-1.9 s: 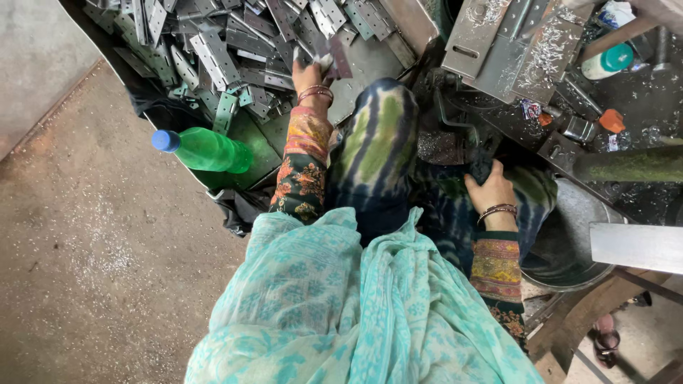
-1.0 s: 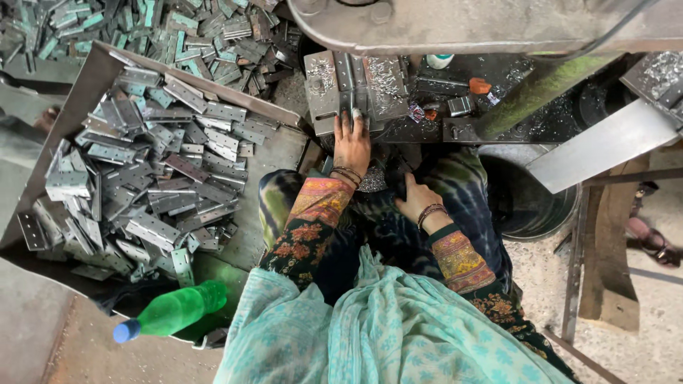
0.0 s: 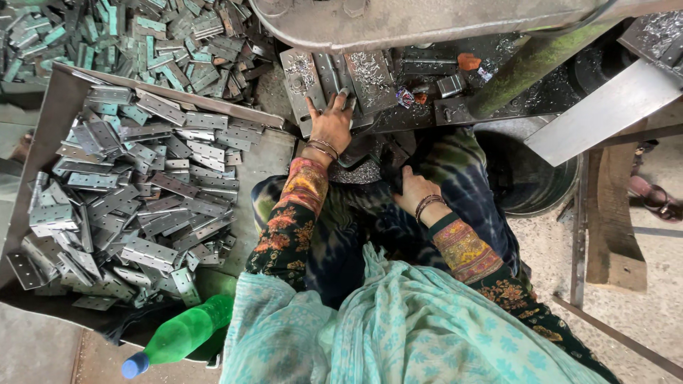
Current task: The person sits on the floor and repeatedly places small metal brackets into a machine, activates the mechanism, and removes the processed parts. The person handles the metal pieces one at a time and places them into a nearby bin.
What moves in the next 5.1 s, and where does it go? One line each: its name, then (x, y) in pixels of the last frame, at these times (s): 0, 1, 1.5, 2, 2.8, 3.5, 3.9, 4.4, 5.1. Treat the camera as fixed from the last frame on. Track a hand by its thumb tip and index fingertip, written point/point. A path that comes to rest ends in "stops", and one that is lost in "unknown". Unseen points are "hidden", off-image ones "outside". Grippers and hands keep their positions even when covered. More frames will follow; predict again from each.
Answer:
steel hinge with holes: (337, 85) (329, 72) (332, 71) (331, 69) (331, 77) (328, 70) (338, 81) (345, 87) (347, 118)
black machine lever handle: (395, 179) (395, 186) (394, 179) (395, 185) (395, 192) (393, 171) (397, 162) (395, 159) hidden
left hand: (343, 120)/(350, 111) (333, 110)/(332, 95) (330, 106)/(327, 97) (338, 107)/(330, 90) (338, 98)/(326, 85) (341, 111)/(328, 95) (349, 128)/(332, 108) (338, 128)/(337, 118) (333, 118)/(320, 98)
right hand: (396, 196)/(408, 169) (394, 200)/(406, 171) (395, 199)/(405, 170) (394, 200)/(405, 171) (392, 203)/(403, 176) (394, 192)/(406, 167) (398, 188)/(407, 157) (390, 178)/(404, 153) (378, 137)/(368, 120)

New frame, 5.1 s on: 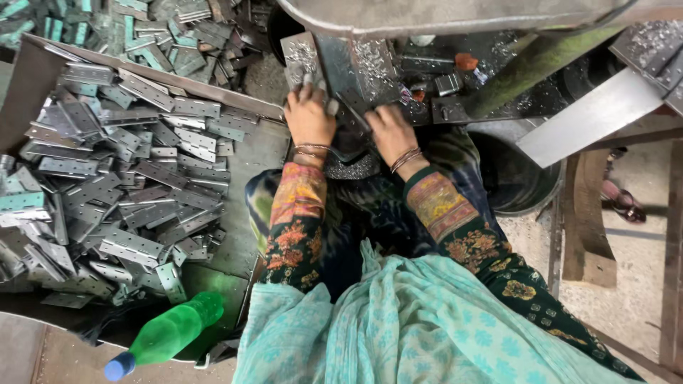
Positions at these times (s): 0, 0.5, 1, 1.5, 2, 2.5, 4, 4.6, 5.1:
steel hinge with holes: (349, 111) (344, 95) (345, 81) (334, 82) (337, 70) (336, 63) (335, 52) (331, 48) (331, 48)
black machine lever handle: hidden hidden (391, 162) (389, 157) (393, 179) (395, 184) (395, 179) (394, 172) (388, 171)
left hand: (333, 110)/(321, 89) (350, 123)/(339, 105) (350, 115)/(341, 106) (346, 102)/(336, 97) (348, 106)/(336, 98) (339, 101)/(336, 87) (340, 88)/(333, 76) (247, 134)/(236, 122) (217, 192)/(191, 189)
right hand: (379, 132)/(370, 115) (374, 152)/(369, 124) (392, 184)/(399, 149) (394, 184)/(399, 148) (390, 194)/(401, 165) (392, 198)/(403, 168) (393, 194)/(404, 166) (388, 187)/(399, 155) (384, 188)/(396, 156)

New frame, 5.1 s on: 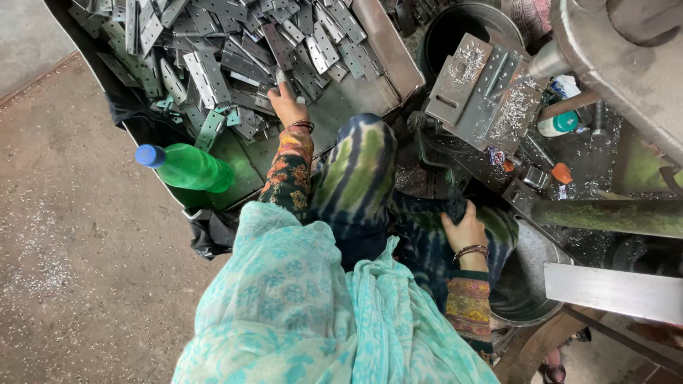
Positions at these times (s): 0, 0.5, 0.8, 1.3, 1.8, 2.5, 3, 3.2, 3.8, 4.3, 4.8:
steel hinge with holes: (288, 83) (325, 78) (478, 90) (496, 116) (501, 117) (514, 121) (506, 122) (513, 112) (523, 98) stops
black machine lever handle: (456, 206) (456, 206) (460, 204) (461, 209) (474, 201) (475, 198) (475, 195) (475, 194) (461, 209) (453, 218) (450, 220)
left hand: (298, 101)/(283, 79) (330, 97)/(312, 69) (449, 119)/(461, 100) (462, 150)/(468, 135) (465, 144)/(477, 130) (464, 146)/(469, 134) (465, 143)/(465, 133) (472, 132)/(471, 125) (477, 121)/(481, 113) (481, 116)/(483, 109) (488, 108)/(489, 99)
right hand: (443, 216)/(470, 200) (443, 216)/(470, 201) (447, 216)/(475, 200) (452, 221)/(479, 203) (461, 211)/(493, 193) (468, 178)/(505, 139) (468, 188)/(512, 151) (459, 214)/(496, 187) (449, 224)/(474, 210) (444, 225)/(470, 213) (441, 229)/(467, 216)

